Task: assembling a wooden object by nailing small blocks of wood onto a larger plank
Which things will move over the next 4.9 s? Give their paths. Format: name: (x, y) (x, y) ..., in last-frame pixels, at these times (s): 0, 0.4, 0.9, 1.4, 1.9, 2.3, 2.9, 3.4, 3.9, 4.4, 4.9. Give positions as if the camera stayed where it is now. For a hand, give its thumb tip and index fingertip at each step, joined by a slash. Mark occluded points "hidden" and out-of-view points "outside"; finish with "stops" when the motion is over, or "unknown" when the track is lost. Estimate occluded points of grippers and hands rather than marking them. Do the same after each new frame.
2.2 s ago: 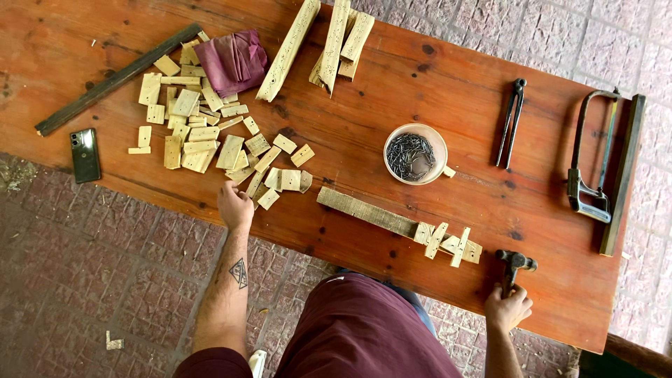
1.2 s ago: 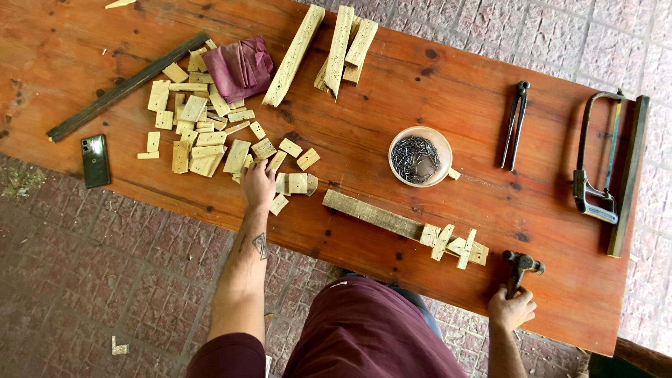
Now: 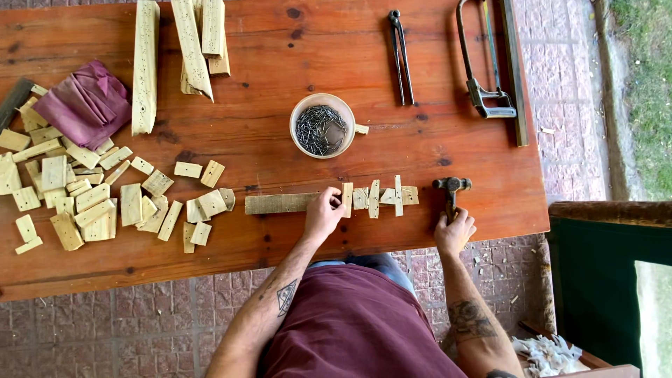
small metal nail: hidden hidden hidden hidden hidden hidden hidden hidden (328, 124) (351, 189) (350, 192)
left hand: (343, 207)/(340, 194) (339, 199)/(339, 188) (320, 137)/(324, 126) (324, 137)/(326, 137) (323, 122)/(324, 120) (323, 125)/(318, 125) (323, 123)/(324, 123) (319, 117)/(319, 120) (328, 126)/(327, 120) (352, 191)/(353, 188) (350, 193)/(350, 193)

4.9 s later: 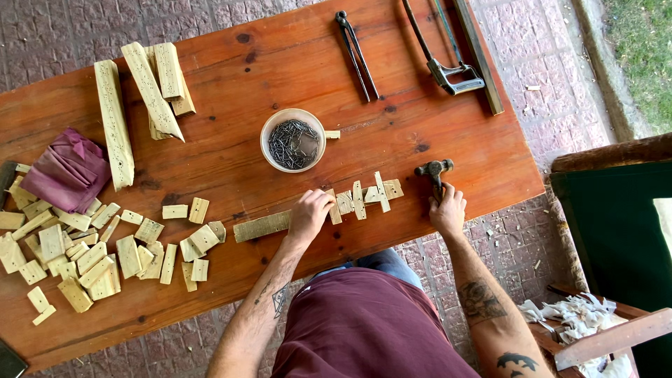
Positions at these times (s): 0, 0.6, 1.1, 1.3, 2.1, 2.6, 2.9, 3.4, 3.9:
ball-peen hammer: (436, 181) (436, 181) (436, 181) (436, 181) (409, 194) (349, 213) (358, 209) (368, 194) (455, 180)
left hand: (333, 205)/(333, 204) (333, 206)/(332, 204) (333, 207)/(332, 205) (333, 206)/(333, 204) (342, 223)/(328, 190) (341, 222)/(326, 189) (343, 223)/(327, 189) (342, 224)/(326, 189) (223, 221)/(224, 212)
right hand: (429, 198)/(444, 183) (429, 199)/(443, 186) (430, 199)/(444, 187) (430, 199)/(443, 187) (405, 208)/(410, 207) (354, 227)/(365, 227) (361, 224)/(368, 223) (368, 209)/(371, 216) (445, 192)/(457, 190)

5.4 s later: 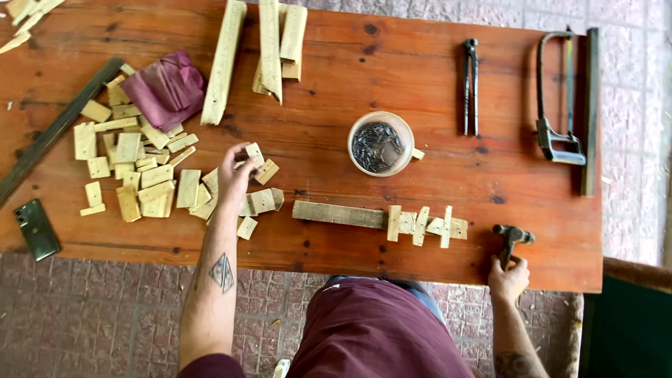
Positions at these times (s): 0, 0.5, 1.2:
small pale wooden block: (254, 155) (373, 221) (380, 220)
left hand: (256, 160)/(249, 145) (367, 221)/(369, 211) (378, 221)/(380, 209)

